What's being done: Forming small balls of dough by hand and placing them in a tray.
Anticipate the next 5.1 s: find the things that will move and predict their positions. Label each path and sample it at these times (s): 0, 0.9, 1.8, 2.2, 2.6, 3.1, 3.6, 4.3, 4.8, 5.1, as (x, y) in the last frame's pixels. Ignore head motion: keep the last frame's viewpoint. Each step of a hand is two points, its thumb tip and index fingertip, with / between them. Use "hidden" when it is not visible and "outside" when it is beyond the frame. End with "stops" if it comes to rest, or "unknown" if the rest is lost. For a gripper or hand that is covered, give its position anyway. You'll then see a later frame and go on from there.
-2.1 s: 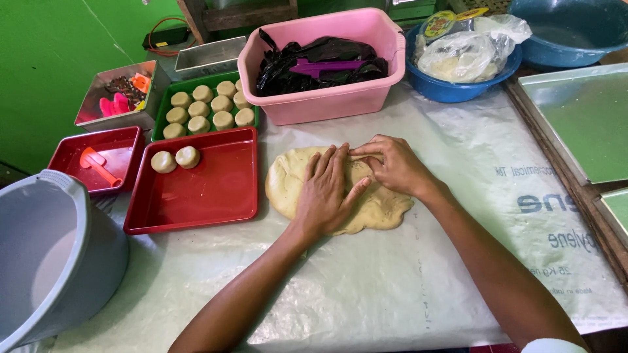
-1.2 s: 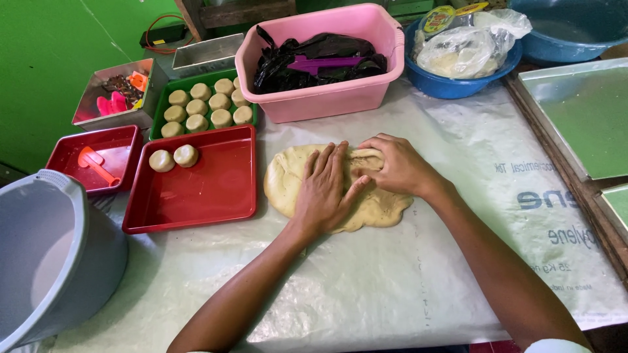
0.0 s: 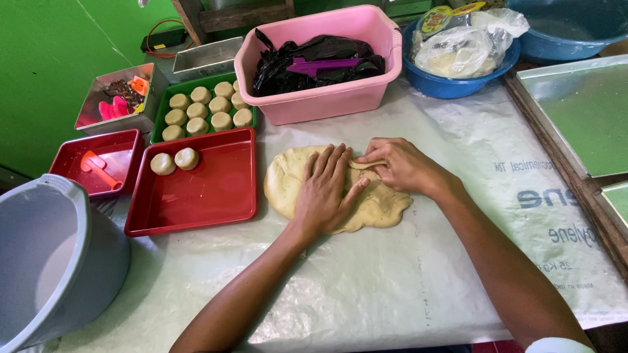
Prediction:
small piece of dough: (371, 164) (374, 163) (384, 159) (388, 154) (397, 135) (386, 150) (375, 155) (386, 162) (349, 153) (322, 177)
left hand: (369, 181)/(350, 150) (358, 191)/(349, 150) (359, 192)/(349, 150) (360, 192)/(349, 151) (359, 192)/(349, 151) (361, 192)/(351, 153) (361, 193)/(350, 152) (360, 184)/(346, 147) (303, 135)/(319, 124) (303, 144)/(334, 131)
right hand: (372, 166)/(360, 170) (365, 178)/(367, 170) (375, 170)/(372, 167) (378, 166)/(374, 159) (381, 140)/(378, 130) (379, 132)/(373, 137) (369, 149)/(358, 137) (370, 125)/(381, 156) (344, 147)/(334, 139) (320, 171)/(307, 148)

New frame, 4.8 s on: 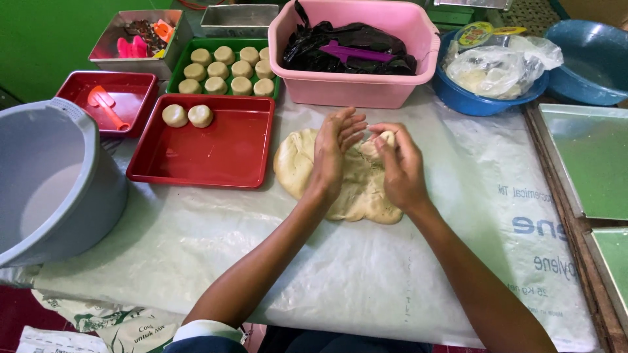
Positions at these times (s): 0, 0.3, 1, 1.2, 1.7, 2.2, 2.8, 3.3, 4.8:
small piece of dough: (383, 143) (349, 162) (347, 164) (347, 165) (347, 163) (348, 169) (345, 167) (347, 168) (354, 167)
left hand: (338, 115)/(353, 109) (337, 125)/(369, 118) (364, 134)/(347, 172) (360, 129)/(350, 174) (340, 128)/(349, 172) (352, 133)/(355, 176) (352, 145)/(359, 150) (334, 124)/(361, 144) (354, 151)/(360, 134)
right hand: (379, 137)/(370, 127) (351, 156)/(342, 129) (382, 150)/(370, 127) (375, 150)/(366, 136) (349, 172)/(345, 157) (351, 167)/(347, 162) (394, 128)/(399, 116) (370, 154)/(370, 145) (383, 146)/(379, 140)

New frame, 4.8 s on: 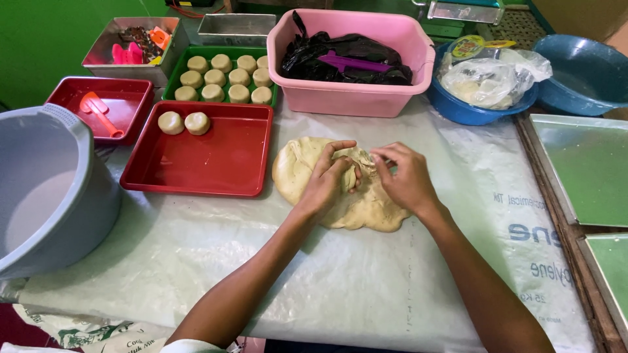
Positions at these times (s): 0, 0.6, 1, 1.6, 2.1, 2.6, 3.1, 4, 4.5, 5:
left hand: (348, 160)/(354, 144) (366, 162)/(370, 154) (359, 157)/(368, 155) (360, 161)/(366, 160) (358, 161)/(365, 161) (350, 147)/(362, 161) (360, 156)/(367, 147) (345, 165)/(351, 145) (349, 167)/(351, 145) (343, 151)/(353, 157)
right hand: (376, 156)/(373, 150) (373, 168)/(366, 163) (374, 170)/(367, 166) (375, 172)/(371, 168) (380, 173)/(371, 176) (359, 168)/(353, 160) (359, 175)/(365, 151) (377, 156)/(374, 143) (381, 154)/(374, 143) (359, 167)/(354, 150)

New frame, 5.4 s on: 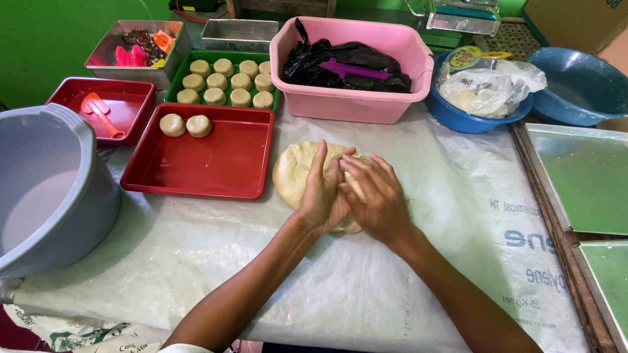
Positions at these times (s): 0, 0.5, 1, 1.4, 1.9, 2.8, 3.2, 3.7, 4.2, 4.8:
small piece of dough: (354, 183) (396, 181) (359, 166) (364, 166) (367, 167) (348, 180) (340, 181) (341, 183) (409, 180) (376, 205)
left hand: (320, 140)/(357, 149) (339, 149)/(365, 150) (359, 155)/(368, 152) (359, 159)/(369, 164) (378, 173)/(375, 166) (342, 152)/(354, 138) (346, 149)/(354, 174) (343, 149)/(355, 185) (337, 153)/(381, 160) (352, 194)/(376, 161)
right hand: (340, 183)/(341, 165) (397, 157)/(384, 183) (351, 174)/(349, 153) (366, 167)/(359, 137) (378, 156)/(363, 138) (347, 183)/(345, 156) (350, 183)/(361, 136) (343, 191)/(346, 161) (392, 152)/(382, 170) (383, 180)/(387, 132)

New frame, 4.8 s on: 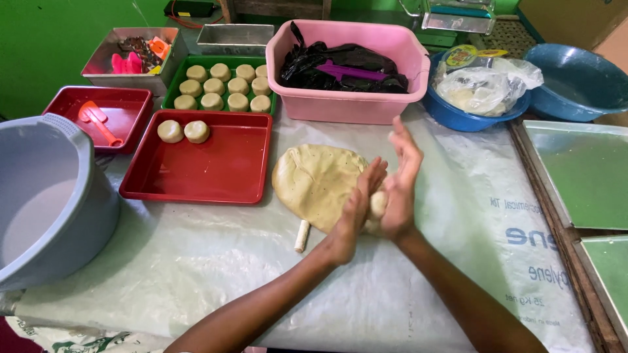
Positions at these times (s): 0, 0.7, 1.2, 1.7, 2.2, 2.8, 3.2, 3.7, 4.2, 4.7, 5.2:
small piece of dough: (378, 203) (384, 198) (388, 194) (367, 192) (346, 190) (375, 197) (395, 203) (383, 193) (347, 192) hidden hidden
left hand: (353, 192)/(378, 159) (398, 217)/(380, 154) (403, 213)/(376, 140) (367, 169)/(341, 116) (340, 163)/(325, 108) (333, 164)/(322, 110) (414, 253)/(392, 157) (400, 205)/(367, 144) (338, 155)/(322, 113) (374, 176)/(354, 124) (419, 269)/(404, 167)
right hand: (384, 178)/(388, 130) (401, 162)/(387, 121) (415, 158)/(393, 116) (369, 190)/(356, 141) (345, 205)/(346, 153) (355, 189)/(344, 151) (422, 152)/(393, 119) (413, 152)/(387, 116) (360, 189)/(340, 152) (377, 166)/(344, 175) (414, 156)/(387, 126)

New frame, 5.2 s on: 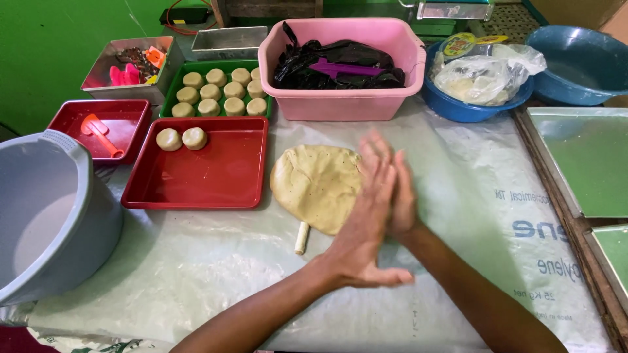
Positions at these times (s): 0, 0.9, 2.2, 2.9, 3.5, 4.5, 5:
small piece of dough: hidden hidden hidden (383, 189) (355, 168) (353, 172) (355, 182)
left hand: (409, 272)/(389, 167) (352, 173)/(318, 123) (361, 184)/(336, 124) (397, 206)/(383, 162) (363, 168)/(347, 146) (364, 171)/(348, 144) (367, 175)/(349, 144)
right hand: (399, 156)/(373, 126) (359, 180)/(340, 149) (375, 167)/(329, 154) (430, 134)/(384, 122) (344, 194)/(347, 140) (347, 188)/(342, 160) (343, 200)/(335, 164)

